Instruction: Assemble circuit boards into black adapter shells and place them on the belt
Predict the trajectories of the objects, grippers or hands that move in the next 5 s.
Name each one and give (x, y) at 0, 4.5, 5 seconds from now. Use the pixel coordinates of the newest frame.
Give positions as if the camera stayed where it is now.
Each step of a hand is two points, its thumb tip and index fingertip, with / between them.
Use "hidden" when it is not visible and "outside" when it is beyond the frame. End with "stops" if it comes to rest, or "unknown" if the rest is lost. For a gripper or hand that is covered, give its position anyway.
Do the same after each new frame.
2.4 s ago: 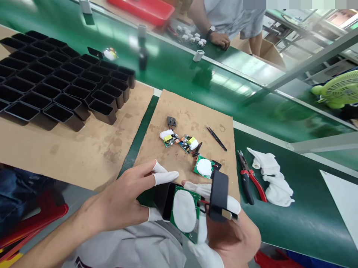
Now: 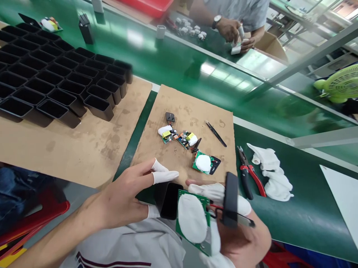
black adapter shell: (167, 200) (159, 202) (159, 201)
green circuit board with black plug cap: (194, 218) hidden (173, 211)
left hand: (160, 198)/(181, 175) (160, 210)/(174, 183) (163, 215)/(176, 181)

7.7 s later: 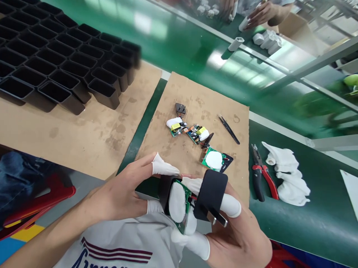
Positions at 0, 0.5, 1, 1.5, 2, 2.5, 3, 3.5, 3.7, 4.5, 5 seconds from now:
black adapter shell: (166, 192) (164, 192) (165, 192) (167, 200) outside (155, 251) (180, 173) (157, 139) (136, 129) (195, 180) (205, 211)
green circuit board with black plug cap: (180, 203) (174, 198) (172, 194) (178, 208) outside (166, 255) (185, 121) (146, 105) (132, 95) (186, 142) (188, 174)
black tweezers: (229, 130) (229, 130) (229, 130) (229, 130) (229, 130) (229, 130) (229, 130) (229, 130) (229, 130) (285, 166) (306, 251)
left hand: (162, 201)/(180, 176) (165, 202)/(182, 176) (164, 199)/(181, 179) (174, 215)/(190, 186) outside outside (159, 207)/(141, 158) (140, 147)/(134, 124) (134, 143)/(128, 129) (226, 206)/(171, 176) (229, 236)/(168, 229)
right hand: (175, 221)/(198, 186) (168, 213)/(181, 183) (173, 206)/(185, 176) (173, 209)/(215, 160) unknown

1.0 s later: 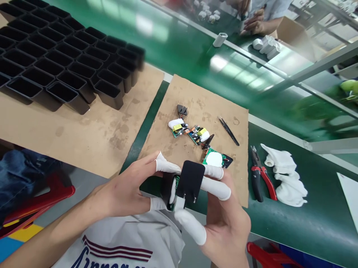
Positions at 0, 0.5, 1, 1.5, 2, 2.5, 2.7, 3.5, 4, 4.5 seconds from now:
black adapter shell: (167, 190) (170, 197) outside (161, 244) (184, 171) (161, 139) (143, 128) (198, 178) (208, 207) (179, 195)
green circuit board with black plug cap: (175, 192) (182, 204) outside (170, 247) (189, 121) (151, 106) (139, 96) (190, 142) (192, 172) (151, 154)
black tweezers: (229, 132) (229, 132) (229, 132) (229, 132) (229, 132) (229, 132) (229, 132) (281, 166) (295, 239) (237, 210)
left hand: (167, 197)/(184, 178) (176, 212)/(193, 184) (168, 266)/(192, 267) (161, 266)/(178, 254) (165, 202)/(147, 156) (148, 145)/(140, 123) (142, 142)/(134, 128) (228, 201)/(174, 174) (230, 231)/(172, 224) (190, 212)/(143, 233)
right hand: (175, 204)/(188, 175) (177, 205)/(217, 159) outside/(221, 232) (154, 237)/outside (212, 179)/(196, 156) (164, 147)/(160, 136) (184, 142)/(183, 142) (285, 164)/(264, 147) (305, 251)/(280, 240) (251, 227)/(225, 223)

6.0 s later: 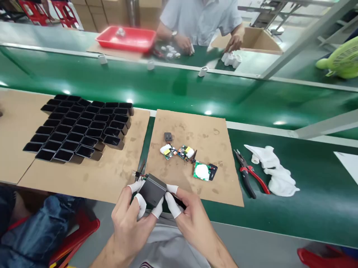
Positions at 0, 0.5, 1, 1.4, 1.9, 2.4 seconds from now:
black adapter shell: (152, 191) (163, 183) (164, 173) (168, 176) (161, 178) (157, 175)
green circuit board with black plug cap: (141, 174) (152, 166) (173, 173) (179, 173) (171, 179) (162, 166)
black tweezers: (179, 202) (198, 193) (234, 140) stops
left hand: (153, 197)/(149, 200) (164, 185)/(154, 196) (161, 180)/(158, 183) (160, 185)/(167, 172) (166, 189)/(165, 172) (157, 180)/(155, 176)
right hand: (164, 193)/(156, 203) (191, 190)/(183, 192) (193, 163)/(191, 152) (174, 172)/(172, 161) (177, 171)/(177, 163) (155, 162)/(157, 155)

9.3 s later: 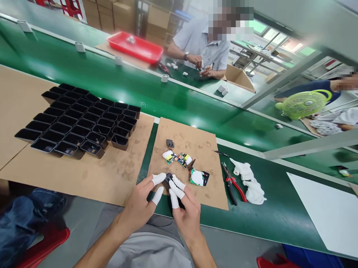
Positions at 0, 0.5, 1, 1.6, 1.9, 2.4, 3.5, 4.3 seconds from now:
black adapter shell: (167, 182) (167, 179) (166, 180) (167, 181) (164, 179) (188, 184) (175, 180) (171, 175)
green circuit board with black plug cap: (169, 178) (169, 176) (168, 177) (171, 178) (167, 176) hidden (177, 176) (175, 171)
left hand: (160, 187)/(167, 177) (156, 183)/(160, 170) (158, 184)/(168, 175) (154, 179)/(158, 170) (153, 178)/(158, 170) (152, 180)/(156, 171) (168, 199)/(175, 177) (163, 190)/(165, 171)
right hand: (174, 192)/(170, 181) (175, 193)/(171, 181) (174, 192)/(169, 180) (175, 192)/(171, 181) (171, 188)/(168, 182) (194, 187)/(185, 171) (182, 191)/(178, 181) (179, 185)/(175, 175)

